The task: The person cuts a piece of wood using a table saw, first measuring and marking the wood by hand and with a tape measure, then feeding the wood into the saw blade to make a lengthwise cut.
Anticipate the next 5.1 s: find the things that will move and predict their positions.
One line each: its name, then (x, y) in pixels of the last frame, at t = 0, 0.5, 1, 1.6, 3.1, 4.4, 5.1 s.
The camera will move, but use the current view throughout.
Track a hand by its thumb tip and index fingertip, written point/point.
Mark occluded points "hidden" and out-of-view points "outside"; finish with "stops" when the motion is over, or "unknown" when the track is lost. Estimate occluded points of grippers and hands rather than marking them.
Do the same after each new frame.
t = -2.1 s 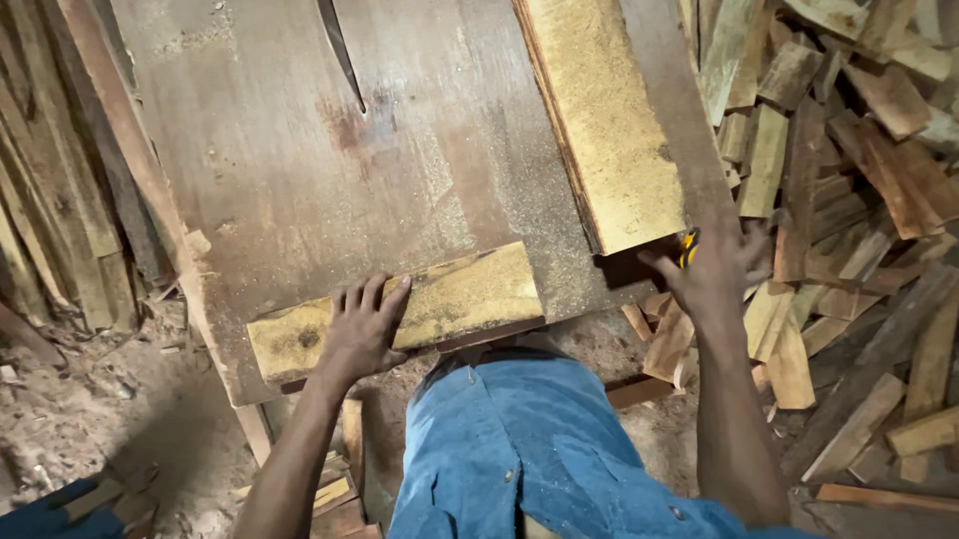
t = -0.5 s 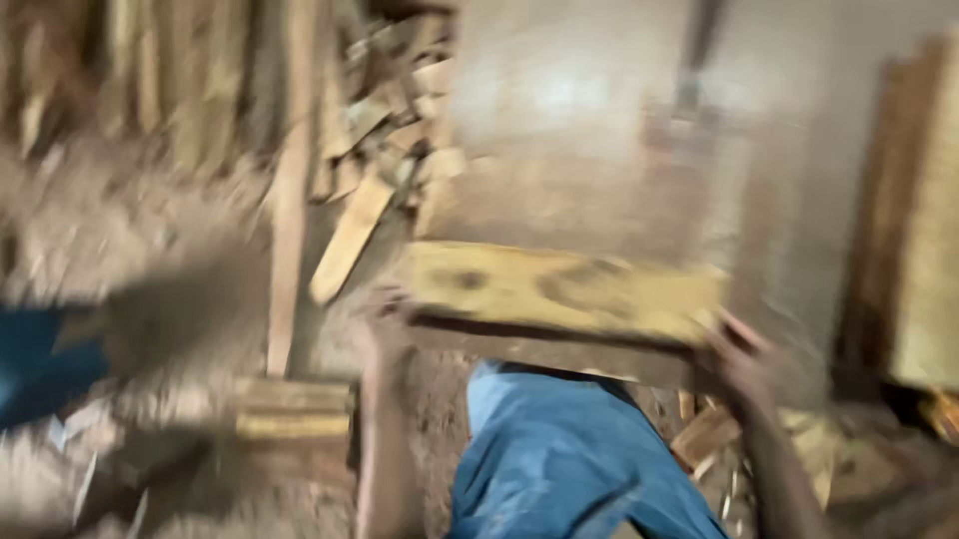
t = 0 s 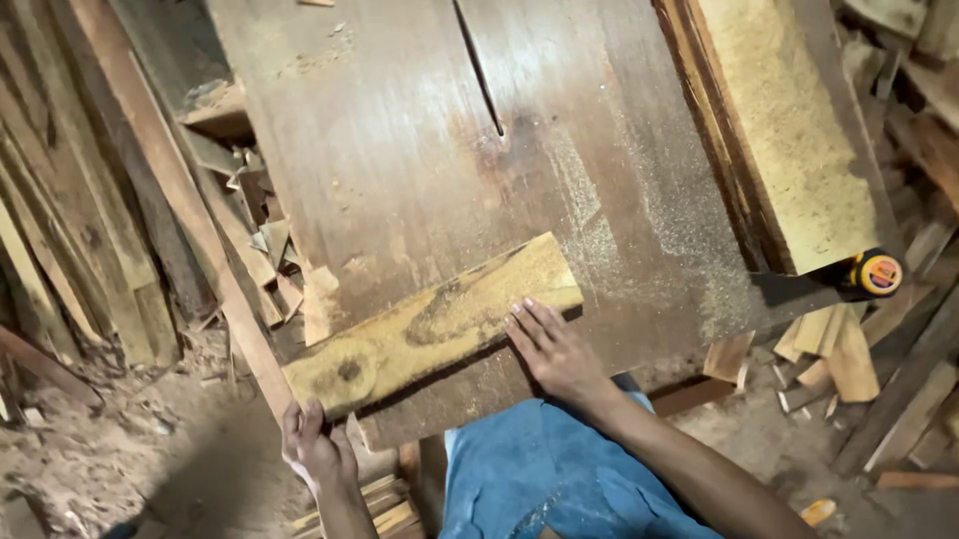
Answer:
yellow wooden plank with a dark knot: (435, 325) (411, 290) (401, 271) (398, 263) (388, 243) (383, 229) (379, 221)
left hand: (313, 401)/(300, 388) (280, 357)/(268, 346) (274, 341)/(260, 327) (263, 332)/(250, 313) (249, 306)/(235, 294) (249, 294)/(232, 282) (244, 288)/(226, 271)
right hand: (526, 346)/(508, 319) (496, 308)/(483, 280) (482, 276)/(475, 259) (480, 271)/(472, 254) (484, 261)/(463, 240) (471, 245)/(458, 229) (472, 241)/(456, 220)

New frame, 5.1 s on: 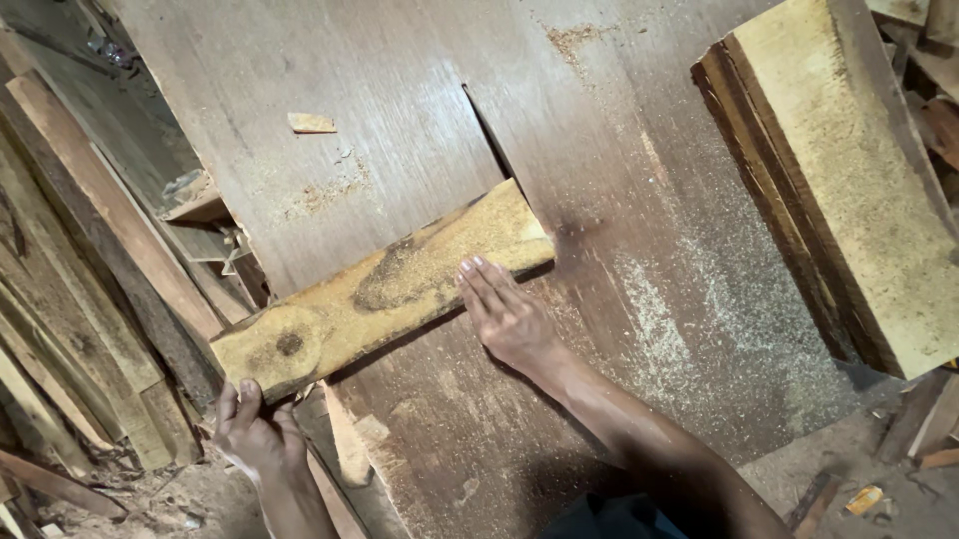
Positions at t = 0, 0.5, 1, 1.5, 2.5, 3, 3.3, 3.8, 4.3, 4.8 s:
yellow wooden plank with a dark knot: (385, 293) (382, 282) (377, 264) (380, 260) (387, 285) (385, 283) (383, 282) (379, 273) (379, 258) (409, 335)
left hand: (254, 389)/(232, 372) (250, 377)/(225, 363) (247, 362)/(228, 350) (256, 359)/(239, 345) (254, 377)/(242, 358) (253, 378)/(241, 353) (251, 375)/(235, 354) (249, 369)/(236, 344) (249, 359)/(229, 347) (281, 425)/(273, 403)
right hand: (487, 300)/(467, 281) (478, 291)/(463, 268) (481, 268)/(457, 248) (470, 274)/(457, 242) (475, 296)/(464, 269) (474, 292)/(461, 266) (472, 289)/(461, 264) (473, 278)/(457, 255) (470, 267)/(453, 239) (507, 367)/(489, 328)

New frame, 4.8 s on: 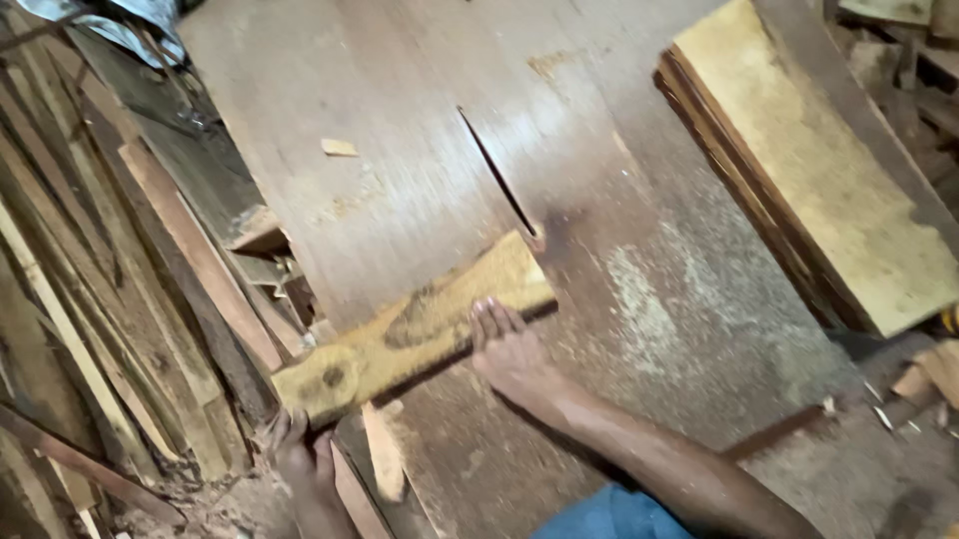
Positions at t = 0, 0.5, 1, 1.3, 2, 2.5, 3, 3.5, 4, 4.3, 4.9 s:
yellow wooden plank with a dark knot: (415, 329) (444, 414) (501, 425) (536, 410) (576, 459) (576, 459) (576, 459) (576, 459) (535, 432) (534, 431) (637, 444)
yellow and black tape measure: hidden outside outside outside outside (919, 453) (908, 435) (937, 527) (953, 377) outside outside
left hand: (297, 407)/(293, 391) (331, 498)/(315, 482) (379, 490)/(369, 478) (424, 483)/(410, 472) outside (423, 504)/(415, 500) (410, 498)/(406, 499) outside/(616, 532) (423, 513)/(416, 502) (414, 506)/(408, 501) (503, 406)/(503, 393)
right hand: (497, 345)/(480, 309) (583, 417)/(581, 400) (674, 427)/(671, 404) (904, 346)/outside (741, 525)/(725, 509) (851, 412)/(872, 393) (852, 405)/(869, 381) (839, 517)/(891, 459) (881, 375)/(952, 330) (841, 492)/(847, 473) outside/(768, 491)

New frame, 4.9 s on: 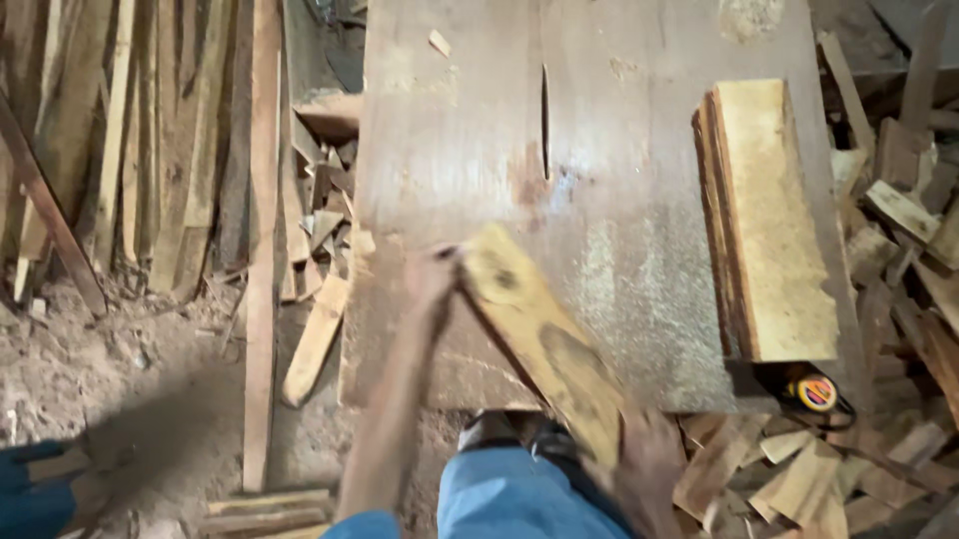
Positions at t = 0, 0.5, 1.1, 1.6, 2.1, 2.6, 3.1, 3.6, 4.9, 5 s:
yellow wooden plank with a dark knot: (547, 344) (569, 348) (560, 343) (563, 318) (562, 310) (562, 304) (560, 300) (562, 295) (557, 258) (553, 255)
left hand: (461, 255)/(466, 250) (514, 226)/(508, 227) (510, 244)/(506, 240) (526, 212)/(520, 209) (527, 204)/(521, 202) (525, 197)/(518, 197) (523, 200)/(523, 198) (523, 191)/(519, 189) (540, 260)/(529, 254) (533, 265)/(522, 255)
right hand: (582, 458)/(630, 397) (630, 490)/(630, 459) (612, 483)/(607, 448) (603, 460)/(603, 430) (598, 452)/(602, 422) (598, 440)/(598, 410) (596, 435)/(597, 406) (598, 433)/(599, 402) (582, 393)/(587, 361) (576, 392)/(583, 361)

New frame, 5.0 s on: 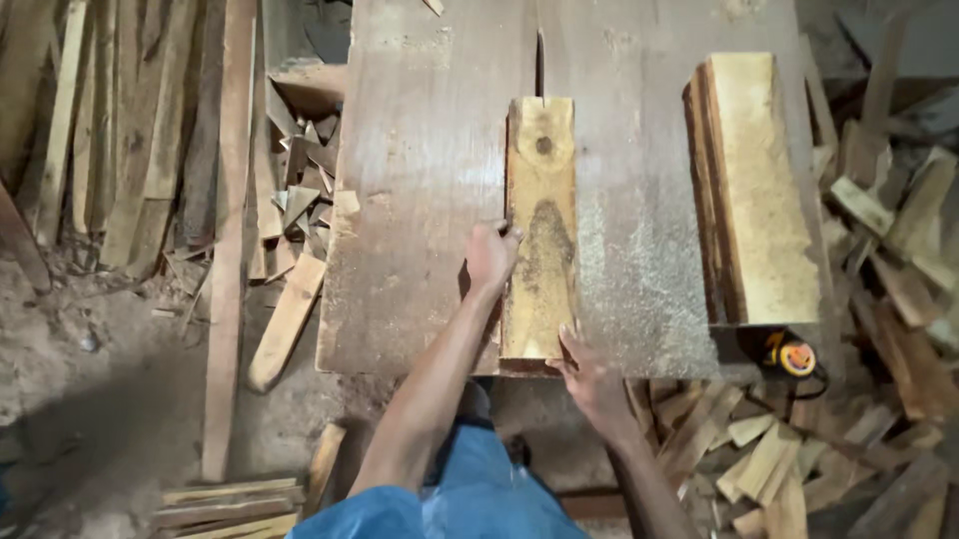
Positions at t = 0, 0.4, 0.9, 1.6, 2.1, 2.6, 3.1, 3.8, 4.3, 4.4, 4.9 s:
yellow wooden plank with a dark knot: (539, 228) (548, 229) (549, 225) (556, 223) (564, 236) (563, 224) (551, 227) (554, 208) (559, 205) (559, 205) (562, 195)
left hand: (520, 235)/(508, 225) (526, 232)/(511, 223) (528, 167)/(521, 185) (532, 168)/(525, 174) (547, 174)/(537, 181) (537, 162)/(525, 168) (522, 170)/(521, 175) (523, 148)/(520, 154) (526, 151)/(527, 154) (527, 148)/(526, 153) (528, 142)/(530, 143)
right hand: (555, 363)/(565, 330) (576, 364)/(583, 342) (585, 360)/(585, 342) (595, 369)/(589, 350) (584, 360)/(585, 340) (600, 365)/(607, 343) (588, 364)/(593, 341) (604, 355)/(599, 333) (614, 361)/(605, 334) (610, 354)/(602, 328) (612, 357)/(608, 326)

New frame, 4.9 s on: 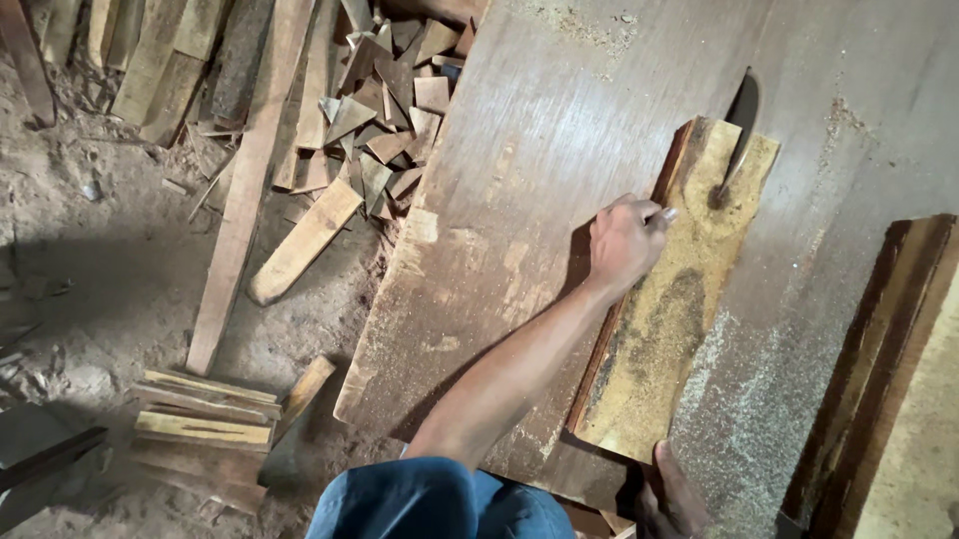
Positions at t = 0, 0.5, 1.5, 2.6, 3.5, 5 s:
yellow wooden plank with a dark knot: (674, 290) (674, 274) (678, 245) (678, 227) (696, 198) (708, 162)
left hand: (664, 213)/(664, 211) (661, 203)/(666, 200) (665, 177)/(662, 183) (677, 175)/(647, 168) (689, 144)/(667, 145) (664, 228)/(640, 212)
right hand: (650, 483)/(661, 452) (637, 461)/(635, 443) (651, 425)/(672, 424) (658, 392)/(677, 378) (688, 370)/(694, 355) (682, 335)/(703, 316)

